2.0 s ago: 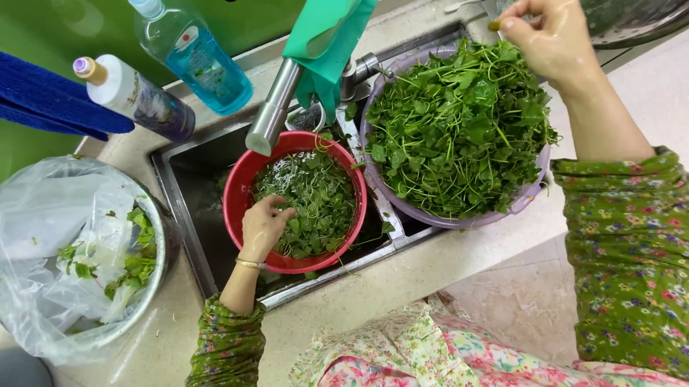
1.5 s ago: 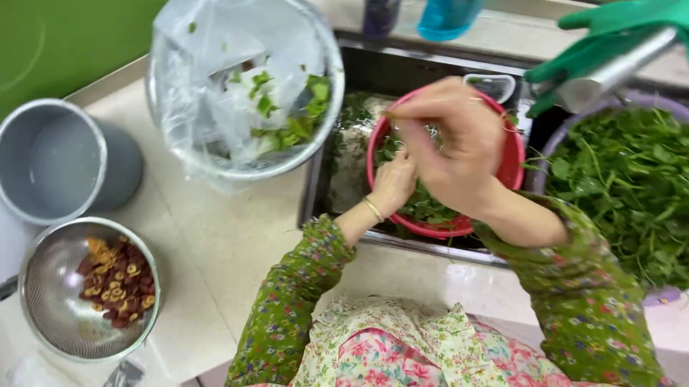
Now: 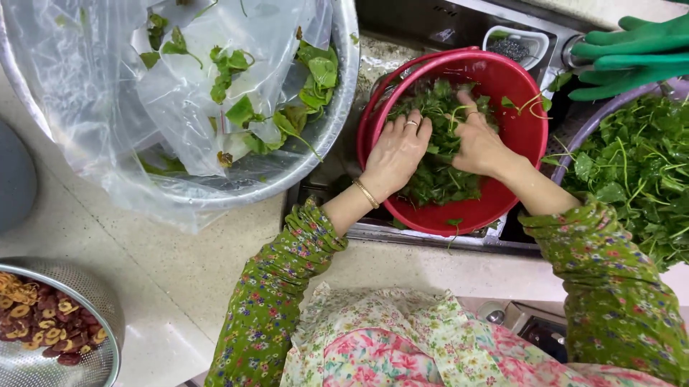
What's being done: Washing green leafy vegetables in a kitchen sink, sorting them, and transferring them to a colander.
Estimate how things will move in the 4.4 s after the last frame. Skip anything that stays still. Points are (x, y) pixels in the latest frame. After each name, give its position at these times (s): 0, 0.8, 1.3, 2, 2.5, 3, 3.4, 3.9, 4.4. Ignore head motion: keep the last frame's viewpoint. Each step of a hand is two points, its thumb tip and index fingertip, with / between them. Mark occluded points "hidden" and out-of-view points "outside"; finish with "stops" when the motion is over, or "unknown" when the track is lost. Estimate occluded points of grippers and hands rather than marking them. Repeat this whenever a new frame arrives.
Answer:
red plastic bucket: (456, 142) (467, 141) (458, 120) stops
bunch of leafy greens: (439, 145) (451, 146) (416, 138) (617, 114) outside outside outside outside hidden
left hand: (413, 142)/(425, 115) (418, 157)/(448, 85) (396, 154)/(392, 136) (581, 140)/(606, 81) outside outside outside outside (509, 117)/(518, 105)
right hand: (456, 155)/(456, 138) (434, 178)/(438, 147) (425, 163)/(428, 145) (626, 149)/(643, 98) outside (685, 167)/outside outside outside (678, 91)/(683, 39)

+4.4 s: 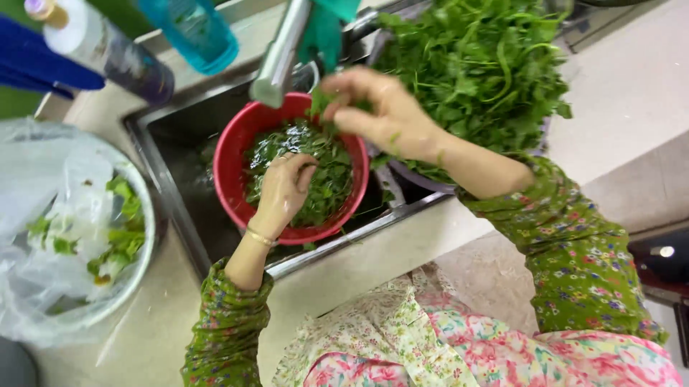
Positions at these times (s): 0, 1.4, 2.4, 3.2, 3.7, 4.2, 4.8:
red plastic bucket: (292, 169) (297, 157) (290, 144) (284, 114) stops
bunch of leafy greens: (312, 177) (349, 188) (557, 42) (497, 42) hidden hidden hidden
left hand: (314, 168)/(315, 156) (275, 193)/(270, 165) (266, 164)/(240, 140) (347, 186)/(350, 181) (264, 144)/(254, 117) (323, 208)/(306, 184) (280, 165)/(251, 133)
right hand: (342, 122)/(328, 89) (333, 197)/(338, 190) (577, 38)/(580, 6) (473, 54)/(490, 14) (412, 103)/(414, 56) (368, 179)/(369, 152) (380, 142)/(377, 134)

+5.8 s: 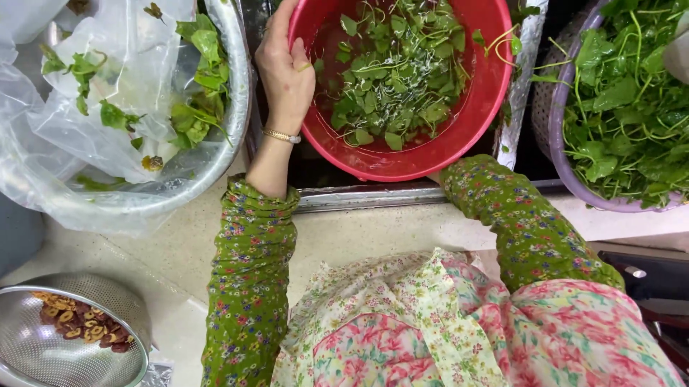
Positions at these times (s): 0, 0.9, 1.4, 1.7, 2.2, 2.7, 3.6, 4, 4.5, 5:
red plastic bucket: (398, 71) (399, 113) (396, 97) (404, 82) (404, 82) (404, 82) (404, 82) (404, 82) (404, 82) (402, 89)
bunch of leafy greens: (398, 75) (394, 121) (395, 142) (396, 95) (382, 136) outside outside outside hidden hidden
small handful of green leaves: hidden hidden hidden hidden hidden hidden hidden (421, 59) (385, 72) (377, 86)
left hand: (297, 42)/outside (317, 122)/(298, 87) (319, 116)/(295, 77) (380, 96)/(368, 56) (369, 83)/(358, 104) (452, 43)/(438, 19) (451, 30)/(454, 21) (403, 77)/(417, 28) (343, 60)/(360, 41) (317, 90)/(297, 56)
right hand: (411, 149)/(400, 135) (374, 87)/(402, 32) (373, 170)/(359, 140) (387, 102)/(391, 66) (372, 98)/(356, 110) (655, 60)/outside outside outside (413, 110)/(408, 80) (338, 65)/(342, 57)

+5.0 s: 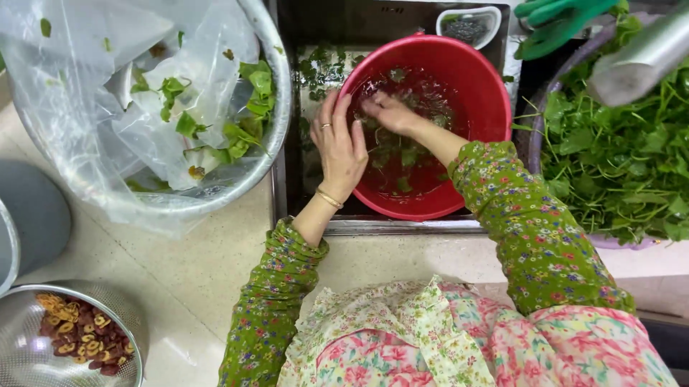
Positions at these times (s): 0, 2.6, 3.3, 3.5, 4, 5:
red plastic bucket: (424, 127) (426, 110) (403, 103) (406, 104) (402, 106) (387, 105)
small handful of green leaves: hidden (409, 98) (384, 95) (387, 108) (394, 140) hidden
left hand: (353, 122)/(342, 95) (357, 105)/(347, 79) (357, 115)/(345, 89) (359, 117)/(347, 92) (352, 127)/(354, 94) (344, 115)/(334, 93)

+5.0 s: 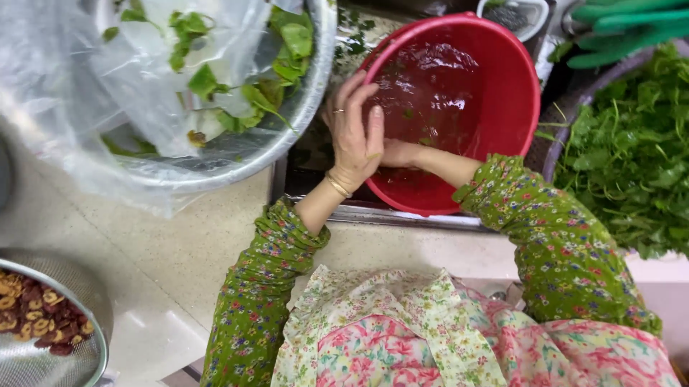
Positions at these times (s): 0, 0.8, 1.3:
red plastic bucket: (448, 114) (558, 170) (558, 170)
left hand: (377, 111)/(371, 86) (436, 111)/(450, 78) (423, 163)/(406, 163)
right hand: (371, 157)/(365, 149) outside outside

